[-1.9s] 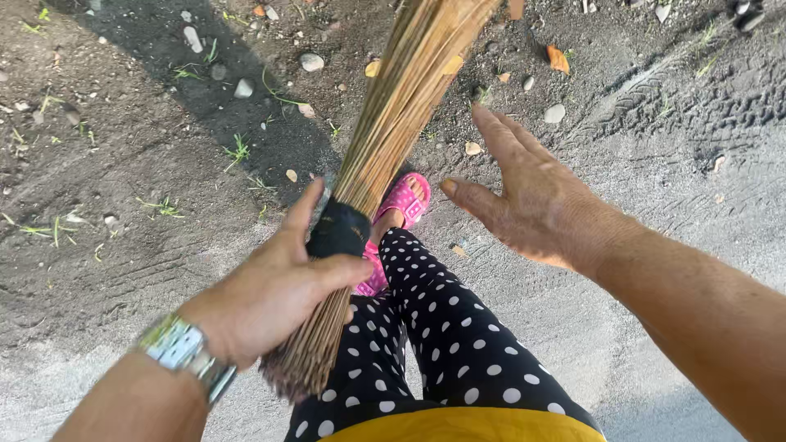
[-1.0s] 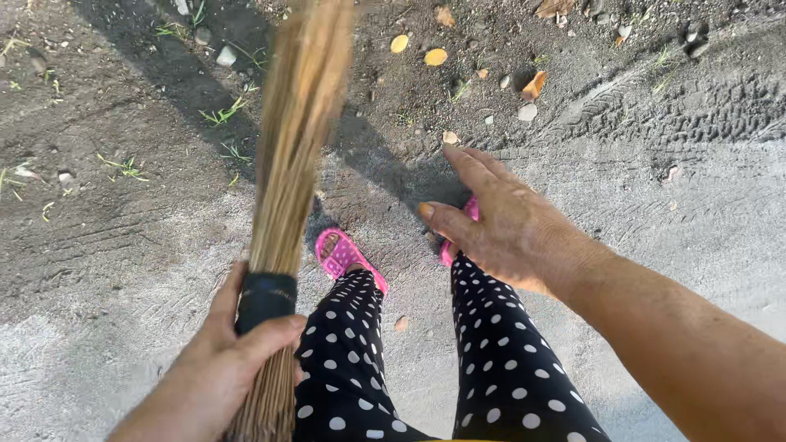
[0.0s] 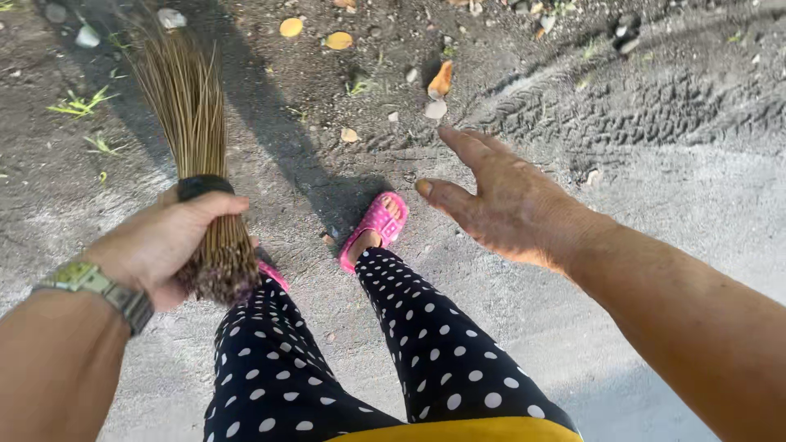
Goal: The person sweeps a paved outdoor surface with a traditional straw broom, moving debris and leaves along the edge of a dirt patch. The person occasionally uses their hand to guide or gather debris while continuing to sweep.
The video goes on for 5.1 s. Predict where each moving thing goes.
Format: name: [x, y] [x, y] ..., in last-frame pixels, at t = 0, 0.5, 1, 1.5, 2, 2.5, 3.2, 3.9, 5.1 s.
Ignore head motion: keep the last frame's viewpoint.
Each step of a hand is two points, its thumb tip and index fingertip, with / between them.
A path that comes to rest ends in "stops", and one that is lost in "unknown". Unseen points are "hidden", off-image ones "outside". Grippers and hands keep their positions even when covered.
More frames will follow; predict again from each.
straw broom with black binding: [200, 160] [261, 120] outside outside outside outside [551, 86] [523, 257] outside
left hand: [250, 204]/[239, 201] [257, 199]/[198, 161] [230, 26]/[229, 38] outside outside [545, 40]/[495, 27] [585, 136]/[515, 115] [567, 297]/[520, 285] outside
right hand: [421, 188]/[449, 131] [428, 156]/[452, 110] [408, 5]/outside outside outside [629, 30]/[626, 11] [736, 64]/[709, 43] [739, 243]/[709, 202] [713, 417]/[677, 354]

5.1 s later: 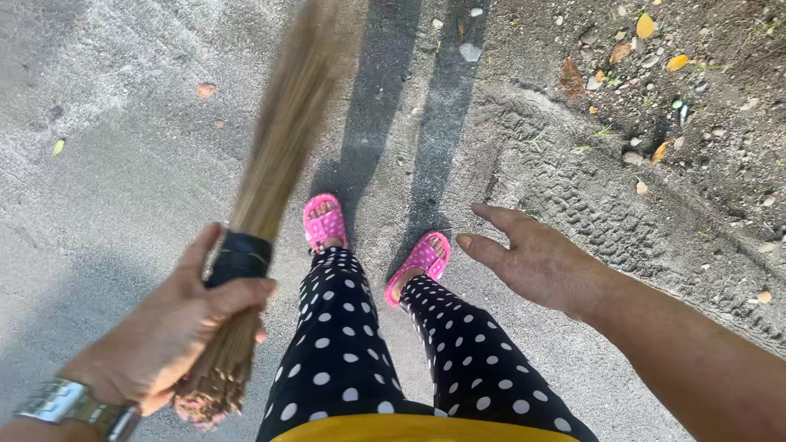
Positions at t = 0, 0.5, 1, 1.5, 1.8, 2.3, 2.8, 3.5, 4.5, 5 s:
straw broom with black binding: [258, 215] [167, 229] outside [64, 281] outside [364, 254] [442, 290] [609, 153] [619, 59] outside
left hand: [259, 299]/[214, 245] [141, 296]/[150, 250] [3, 315]/[52, 336] [48, 347]/[54, 297] [14, 326]/outside [351, 318]/[334, 254] [484, 340]/[441, 324] [619, 200]/[573, 186] [645, 91]/[593, 113] outside/[739, 133]
right hand: [456, 237]/[475, 213] [292, 252]/[346, 222] [107, 233]/[156, 142] [139, 242]/[212, 169] [153, 203]/[209, 124] [397, 256]/[443, 195] [596, 284]/[616, 237] [704, 257]/[709, 231] outside outside

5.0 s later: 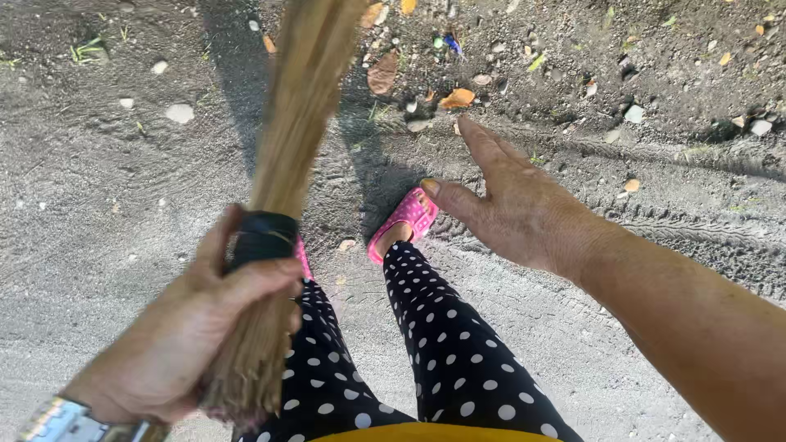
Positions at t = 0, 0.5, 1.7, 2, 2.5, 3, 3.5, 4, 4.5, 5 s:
straw broom with black binding: [278, 199] [415, 80] [497, 120] outside outside outside outside outside outside outside
left hand: [291, 268]/[264, 221] [421, 122]/[402, 117] [499, 106]/[485, 130] [457, 3]/[434, 17] outside/[379, 7] outside outside/[513, 0] outside outside outside
right hand: [425, 187]/[466, 115] [535, 190]/[569, 139] [497, 133]/[446, 151] outside/[428, 19] outside outside outside outside outside outside

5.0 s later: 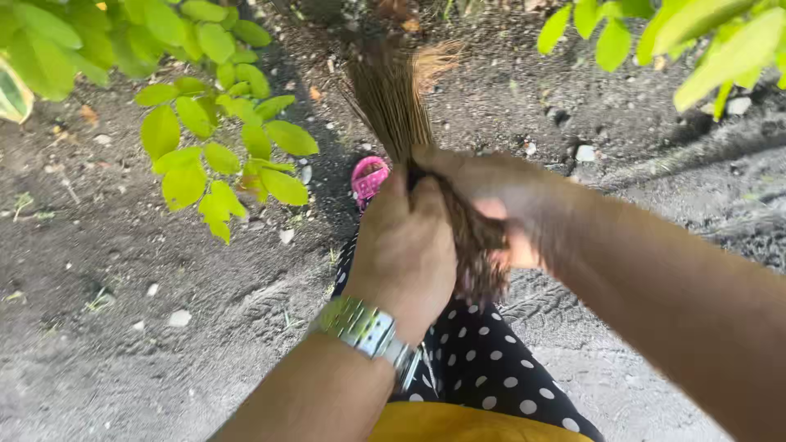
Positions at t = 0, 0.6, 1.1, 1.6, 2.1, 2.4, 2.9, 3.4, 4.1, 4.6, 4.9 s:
straw broom with black binding: [414, 153] [445, 77] [477, 67] [472, 68] [522, 52] [486, 120] [414, 302] [443, 295] [398, 228] [504, 262] [621, 172]
left hand: [419, 201]/[426, 192] [503, 105]/[435, 87] [512, 70]/[451, 61] [454, 126]/[394, 130] [452, 204]/[398, 191] [452, 237]/[402, 232] [405, 324]/[358, 310] [401, 358]/[357, 333] [379, 331]/[329, 301] [451, 306]/[395, 268] [515, 266]/[455, 227]
right hand: [429, 152]/[419, 198] [464, 83]/[459, 119] [498, 64]/[493, 85] [469, 27]/[468, 48] [544, 41]/[534, 67] [510, 127]/[516, 160] [445, 310]/[441, 290] [467, 304]/[452, 289] [425, 230]/[434, 229] [547, 256]/[536, 271] [623, 183]/[612, 168]

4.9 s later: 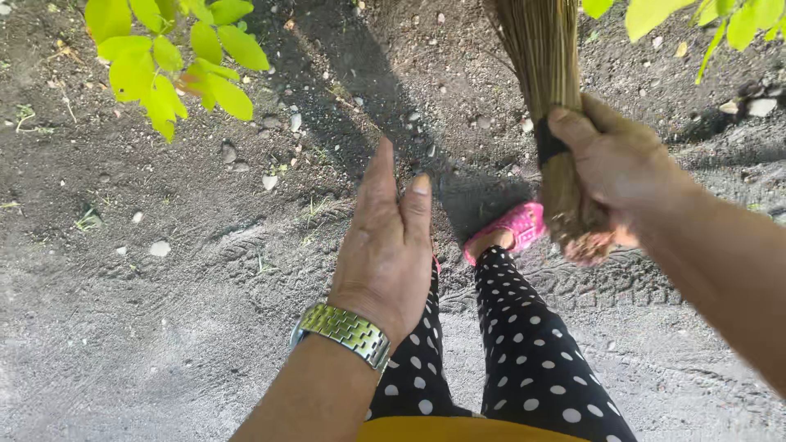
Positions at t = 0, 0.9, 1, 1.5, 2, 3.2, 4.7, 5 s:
straw broom with black binding: [554, 113] [573, 290] [590, 301] [704, 250] outside outside outside outside
left hand: [416, 186]/[376, 153] [615, 226]/[595, 168] [646, 258]/[629, 197] [754, 237]/[705, 177] outside outside outside outside
right hand: [547, 120]/[551, 114] [566, 297]/[554, 294] [581, 291]/[545, 288] [717, 263]/[691, 251] outside outside/[781, 373] outside outside

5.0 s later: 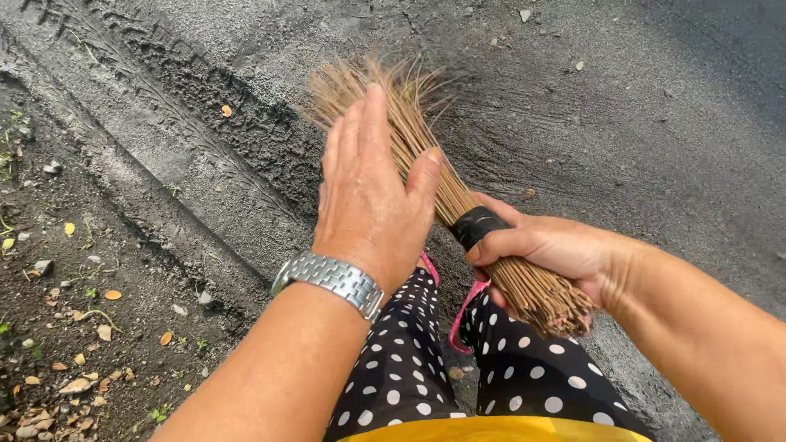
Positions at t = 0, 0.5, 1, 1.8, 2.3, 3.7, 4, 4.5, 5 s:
straw broom with black binding: [452, 203] [693, 24] outside outside outside outside outside outside outside
left hand: [437, 155]/[372, 81] outside outside outside outside outside outside outside outside
right hand: [488, 256]/[472, 204] [694, 37]/[680, 54] outside outside outside outside outside outside outside

